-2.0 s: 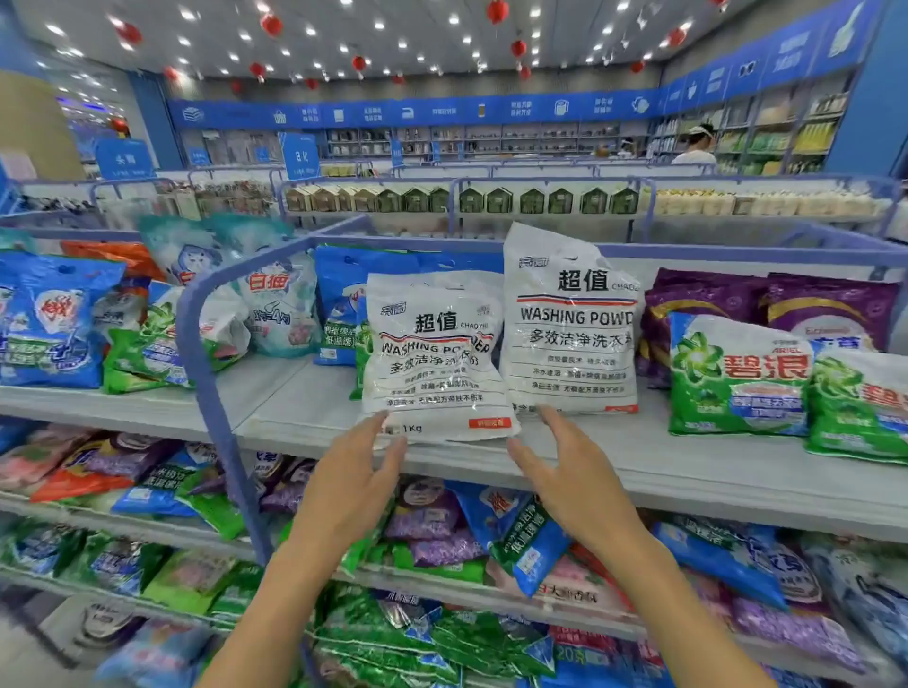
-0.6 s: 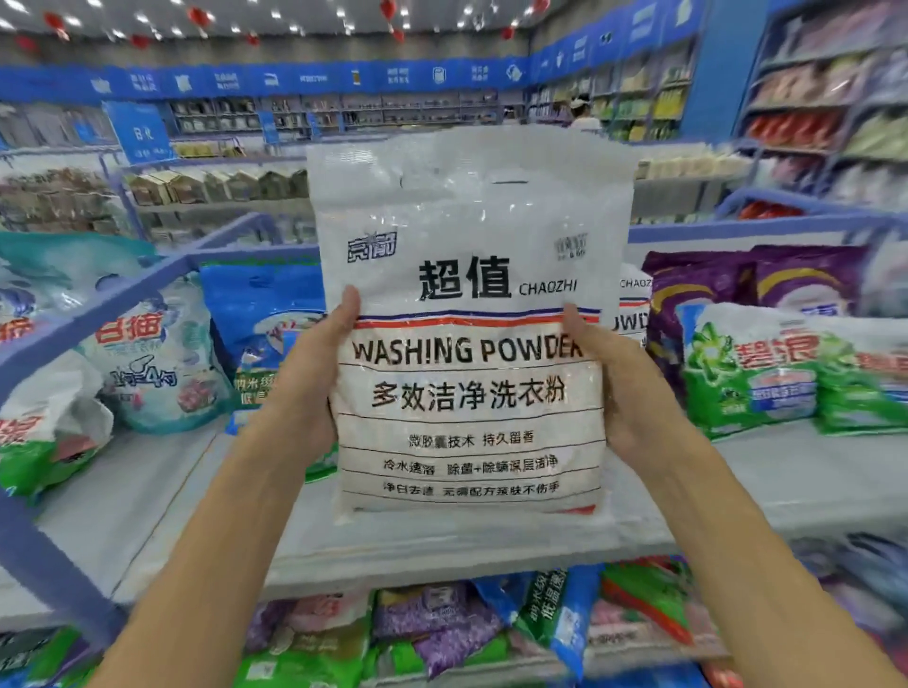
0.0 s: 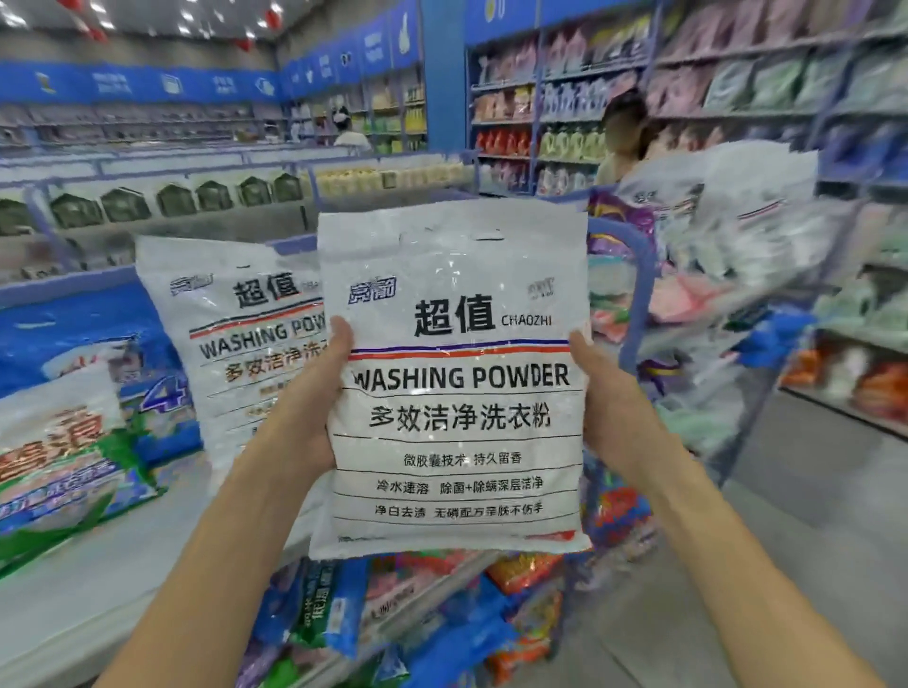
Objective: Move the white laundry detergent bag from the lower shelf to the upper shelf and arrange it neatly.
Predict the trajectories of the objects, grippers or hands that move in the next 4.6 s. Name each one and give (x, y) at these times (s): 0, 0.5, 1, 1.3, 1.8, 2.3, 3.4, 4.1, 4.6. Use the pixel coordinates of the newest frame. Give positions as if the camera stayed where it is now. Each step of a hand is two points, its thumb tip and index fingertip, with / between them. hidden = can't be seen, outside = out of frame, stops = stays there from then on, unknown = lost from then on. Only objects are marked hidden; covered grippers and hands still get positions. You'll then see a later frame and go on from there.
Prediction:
white washing powder bag: (454, 380) (795, 371) (847, 299) (847, 265) (788, 205) (722, 213) (679, 220) (668, 218) (675, 214)
left hand: (347, 319)/(386, 341) (689, 302)/(718, 329) (770, 248)/(787, 263) (791, 245)/(793, 255) (713, 239)/(720, 251) (682, 211)/(668, 230) (640, 194)/(624, 201) (632, 178)/(619, 188) (673, 271)/(649, 227)
right hand: (558, 334)/(530, 337) (873, 362)/(849, 367) outside/(888, 300) (906, 251)/(878, 267) (839, 183)/(823, 203) (744, 201)/(761, 215) (696, 179)/(700, 193) (693, 180)/(674, 194) (685, 266)/(691, 230)

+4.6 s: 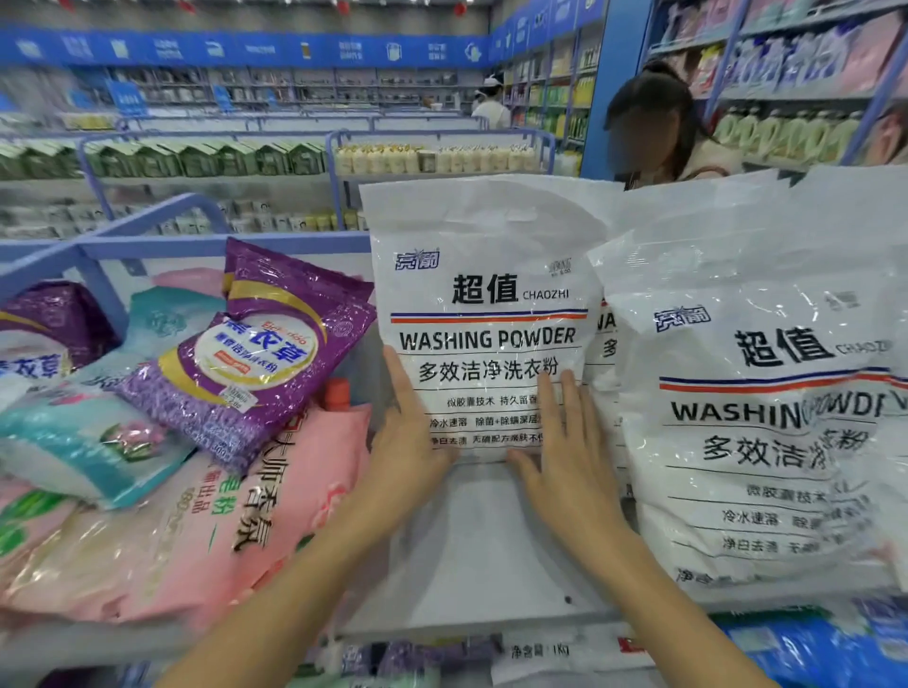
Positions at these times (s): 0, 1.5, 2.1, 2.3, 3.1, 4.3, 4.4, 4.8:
white washing powder bag: (485, 326) hidden hidden hidden hidden (395, 260) stops
right hand: (508, 444)/(553, 370) outside outside outside outside unknown

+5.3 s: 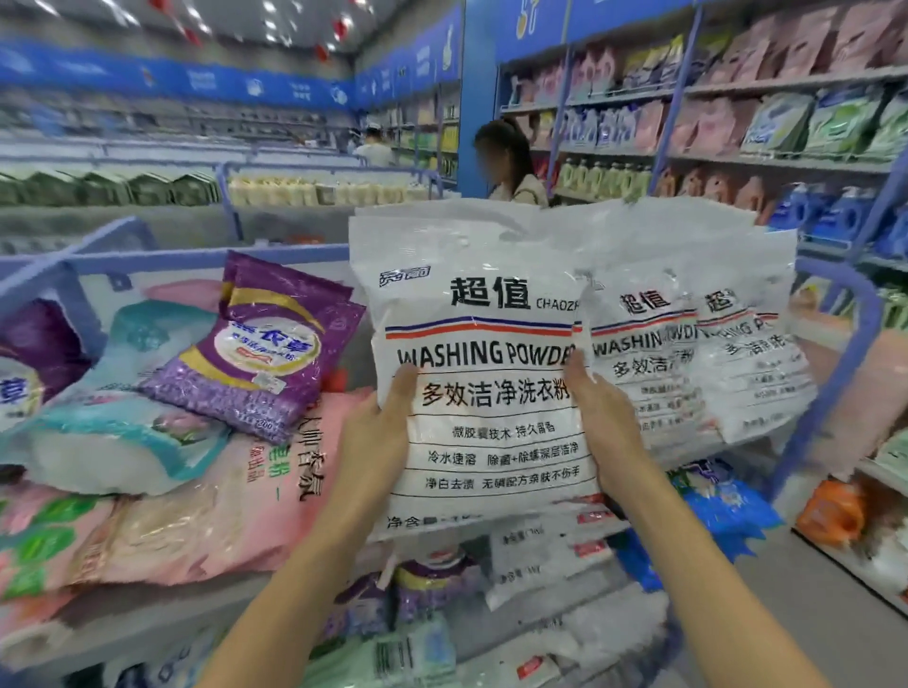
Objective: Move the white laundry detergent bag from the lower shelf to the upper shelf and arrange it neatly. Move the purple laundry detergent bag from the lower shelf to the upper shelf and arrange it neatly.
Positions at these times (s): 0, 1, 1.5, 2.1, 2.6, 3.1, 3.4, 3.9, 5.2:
white washing powder bag: (482, 372) (462, 350) (464, 347) (468, 340) stops
pair of purple detergent bags: (263, 348) (263, 348) (263, 348) (263, 348) (263, 348) (263, 348) (263, 348) (263, 348) (279, 339)
left hand: (413, 359)/(435, 401) (410, 262)/(405, 269) (398, 263)/(377, 266) (512, 415)/(419, 389) (495, 433)/(437, 396) (467, 596)/(440, 550) outside/(314, 686) outside (220, 368)/(204, 351)
right hand: (578, 342)/(561, 352) (530, 261)/(530, 281) (560, 244)/(537, 255) (515, 420)/(547, 354) (534, 430)/(556, 378) (522, 561)/(503, 523) (426, 668)/(420, 612) outside (249, 376)/(278, 386)

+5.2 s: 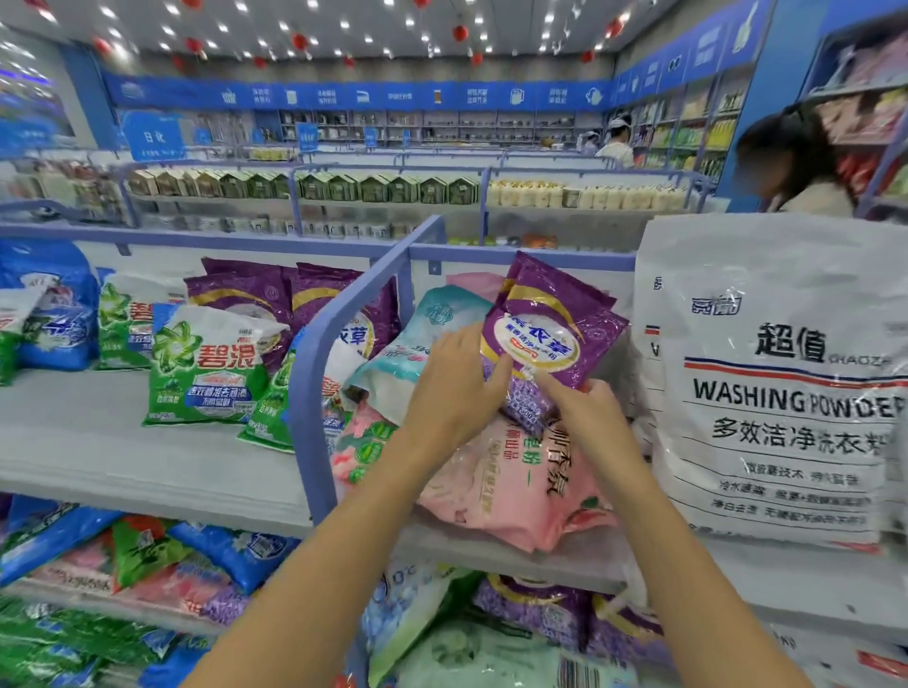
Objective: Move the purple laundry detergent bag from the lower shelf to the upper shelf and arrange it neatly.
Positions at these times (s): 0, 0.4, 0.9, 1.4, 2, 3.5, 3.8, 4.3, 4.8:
pair of purple detergent bags: (546, 338) (544, 344) (563, 386) (515, 466) (229, 541) (283, 419) (327, 432) (367, 438) (378, 429)
left hand: (509, 355)/(495, 337) (510, 334)/(490, 348) (547, 348)/(531, 349) (388, 405)/(439, 438) outside/(41, 554) (156, 412)/(176, 394) (186, 413)/(205, 389) (233, 417)/(256, 389) (161, 337)/(167, 338)
right hand: (531, 368)/(542, 382) (525, 356)/(545, 358) (591, 393)/(592, 377) (572, 487)/(567, 442) (179, 601)/(223, 537) (235, 400)/(245, 377) (269, 411)/(270, 389) (286, 409)/(286, 389) (200, 372)/(191, 340)

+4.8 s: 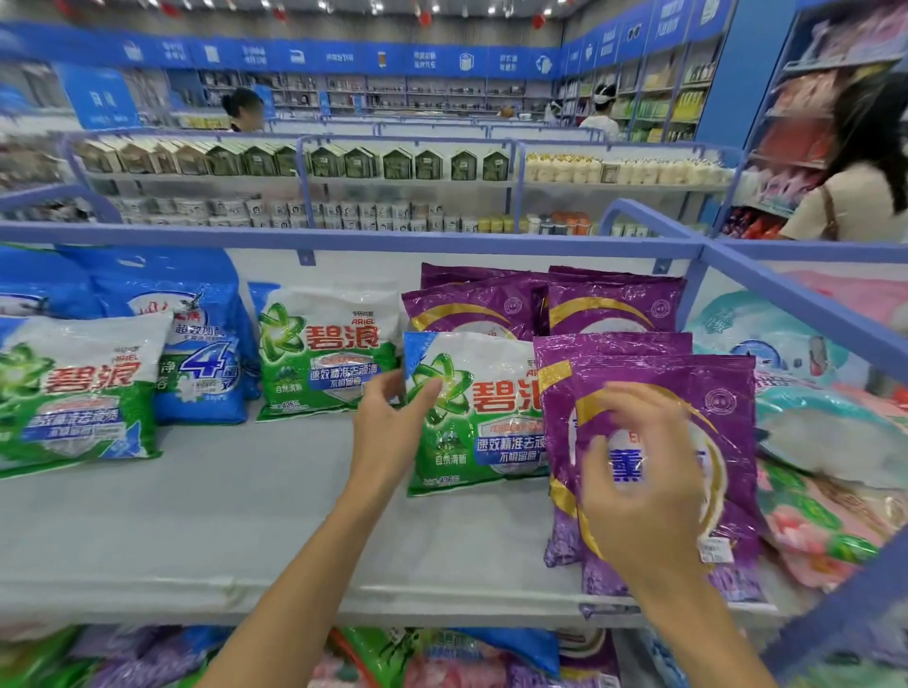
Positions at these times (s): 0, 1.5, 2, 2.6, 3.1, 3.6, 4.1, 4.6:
green and white Ariel detergent bag: (478, 411) (335, 423) (320, 368) (317, 369) (317, 309) stops
green and white Ariel detergent bag: (78, 393) (78, 393) (78, 393) (78, 393) (87, 392) (89, 395) (194, 404) (316, 403)
left hand: (441, 381)/(415, 377) (280, 455)/(285, 411) (260, 360)/(256, 355) (250, 327)/(259, 341) (21, 362)/outside (21, 402)/(15, 402) (110, 388)/(135, 387) (244, 349)/(247, 351)
right hand: (607, 436)/(605, 395) (357, 445)/(371, 404) (349, 349)/(358, 341) (378, 330)/(373, 336) (163, 380)/(193, 359) (78, 415)/(131, 391) (204, 429)/(218, 393) (354, 373)/(350, 367)

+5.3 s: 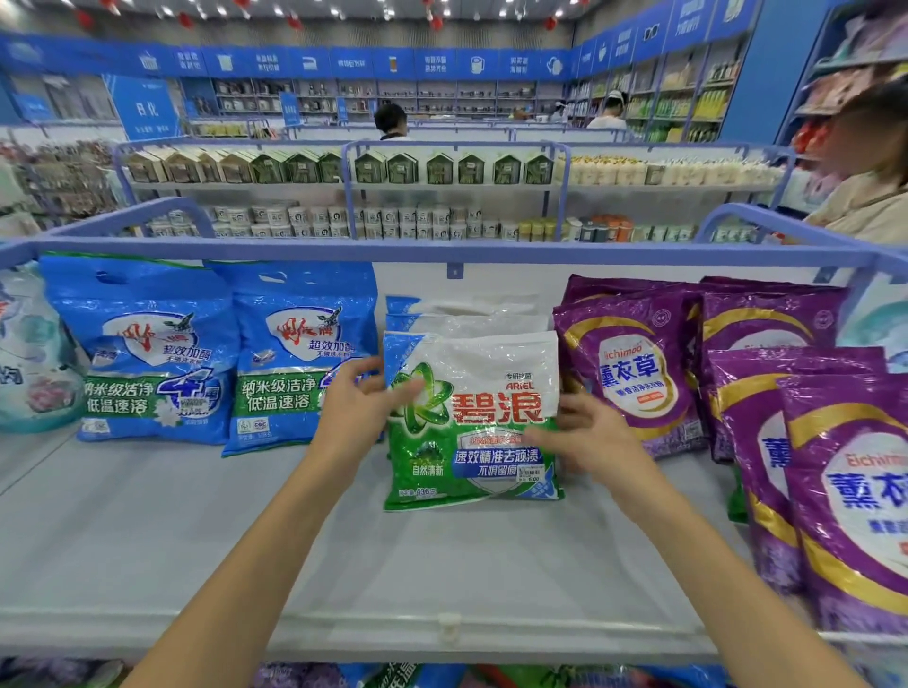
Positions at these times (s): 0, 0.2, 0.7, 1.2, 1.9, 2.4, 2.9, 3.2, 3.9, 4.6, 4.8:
pair of purple detergent bags: (837, 482) (837, 482) (837, 482) (837, 482) (856, 498) (863, 496) (865, 500) (866, 495) (707, 453) (637, 439) (632, 438)
green and white Ariel detergent bag: (472, 418) (470, 415) (456, 405) (451, 410) stops
purple detergent bag: (631, 374) (631, 374) (631, 374) (631, 374) (641, 380) (636, 375) (640, 378) (678, 378) hidden hidden hidden
left hand: (427, 378)/(388, 365) (451, 507)/(412, 443) (444, 497)/(412, 446) (758, 486)/(695, 461) (634, 383)/(589, 376) (589, 330)/(600, 328) (610, 338)/(579, 331) (806, 466)/(799, 466) (573, 384)/(584, 393) (607, 417)/(582, 408) (609, 416)/(584, 405)
right hand: (522, 438)/(542, 409) (515, 502)/(527, 458) (513, 491)/(523, 442) (887, 492)/(896, 463) (890, 494)/(896, 464) (897, 490)/(898, 460) (900, 497)/outside (902, 495)/(902, 466) (778, 451)/(778, 425) (694, 387)/(688, 387) (779, 401)/(782, 392)

